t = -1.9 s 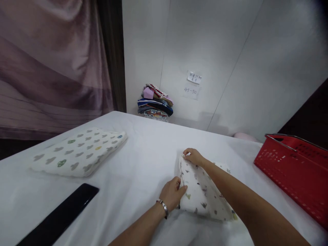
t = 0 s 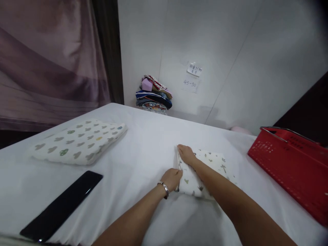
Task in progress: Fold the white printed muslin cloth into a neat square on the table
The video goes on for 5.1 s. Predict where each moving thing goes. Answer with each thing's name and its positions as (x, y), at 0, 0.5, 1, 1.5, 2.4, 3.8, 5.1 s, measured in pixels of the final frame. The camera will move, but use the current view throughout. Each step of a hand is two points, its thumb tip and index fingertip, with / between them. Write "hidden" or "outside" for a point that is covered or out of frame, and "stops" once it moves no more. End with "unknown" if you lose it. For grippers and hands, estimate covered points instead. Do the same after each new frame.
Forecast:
white muslin cloth with small tropical prints: (205, 174) (209, 173) (208, 173) (202, 171) (197, 169) (196, 172) (195, 168)
left hand: (182, 170)/(179, 182) (182, 168)/(179, 178) (185, 170)/(184, 161) (182, 164)/(178, 156) (183, 150)/(173, 145) (190, 153)/(186, 145) (179, 146)/(173, 142)
right hand: (179, 149)/(176, 147) (176, 157)/(175, 150) (176, 156)/(174, 149) (230, 168)/(231, 162) (224, 178)/(228, 168) (194, 157)/(195, 148) (222, 159)/(219, 156)

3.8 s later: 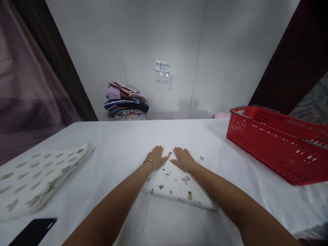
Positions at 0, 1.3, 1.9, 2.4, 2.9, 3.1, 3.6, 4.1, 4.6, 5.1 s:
left hand: (168, 156)/(164, 148) (153, 153)/(148, 150) (155, 154)/(151, 153) (158, 156)/(157, 150) (161, 159)/(158, 152) (161, 158)/(158, 152) (141, 161)/(139, 160) (147, 151)/(143, 148) (168, 193)/(168, 180) (170, 218)/(172, 205)
right hand: (171, 160)/(173, 149) (200, 153)/(199, 149) (200, 168)/(203, 170) (172, 160)/(172, 149) (163, 152)/(162, 146) (162, 152)/(162, 145) (186, 152)/(184, 153) (196, 169)/(199, 178) (201, 171)/(200, 169) (210, 181)/(207, 175)

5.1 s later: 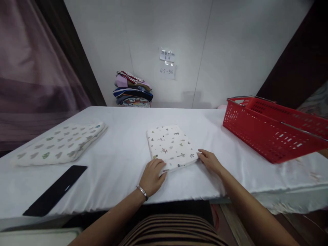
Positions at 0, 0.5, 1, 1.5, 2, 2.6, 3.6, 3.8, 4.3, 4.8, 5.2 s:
left hand: (165, 172)/(167, 165) (163, 171)/(165, 166) (161, 172)/(165, 165) (161, 172)/(165, 165) (160, 173)/(167, 164) (164, 174)/(168, 163) (162, 134)/(157, 129) (162, 134)/(157, 129) (159, 132)/(156, 127) (153, 137)/(148, 133) (153, 134)/(150, 130)
right hand: (199, 153)/(198, 151) (200, 159)/(199, 156) (197, 160)/(197, 161) (197, 159)/(196, 160) (201, 150)/(197, 146) (184, 161)/(183, 151) (168, 131)/(171, 125) (169, 131)/(172, 126) (174, 132)/(178, 126) (189, 148)/(192, 142) (183, 151)/(187, 145)

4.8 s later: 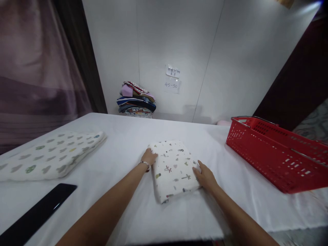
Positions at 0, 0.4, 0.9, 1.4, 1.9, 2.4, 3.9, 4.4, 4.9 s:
white muslin cloth with small tropical prints: (174, 167) (170, 161) (171, 161) (173, 161) (175, 160) (174, 162) (170, 161) stops
left hand: (156, 153)/(151, 147) (156, 150)/(153, 144) (179, 185)/(179, 172) (193, 188)/(194, 171) (194, 184)/(194, 172) (196, 186)/(197, 171) stops
right hand: (195, 169)/(198, 161) (189, 173)/(193, 164) (195, 171)/(192, 173) (197, 174)/(194, 173) (197, 177)/(195, 173) (195, 153)/(192, 152) (184, 145)/(184, 146) (185, 143)/(185, 144) (185, 142)/(184, 143)

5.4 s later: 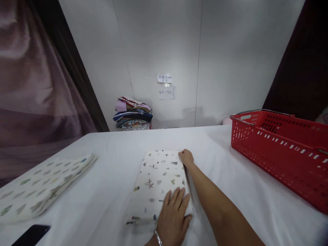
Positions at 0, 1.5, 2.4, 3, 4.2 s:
left hand: (188, 216)/(191, 196) (189, 213)/(191, 195) (154, 180)/(152, 170) (162, 160)/(158, 152) (143, 182)/(141, 169)
right hand: (181, 153)/(181, 154) (163, 164)/(172, 154) (162, 182)/(171, 167) (168, 160)/(177, 151) (176, 193)/(182, 177)

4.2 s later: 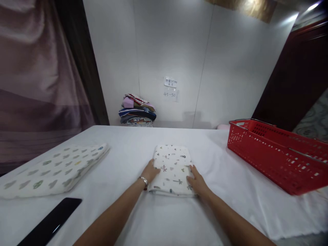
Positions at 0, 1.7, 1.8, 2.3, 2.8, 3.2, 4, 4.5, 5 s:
white muslin cloth with small tropical prints: (172, 168) (166, 162) (164, 163) (165, 165) (170, 171) (169, 172) (170, 172) (168, 172) (167, 172)
left hand: (157, 168)/(154, 158) (172, 196)/(173, 183) (171, 198)/(174, 182) (153, 197)/(166, 191) (160, 178)/(162, 171) (164, 182)/(160, 172) (160, 164)/(154, 157) (161, 184)/(157, 173) (148, 181)/(140, 172)

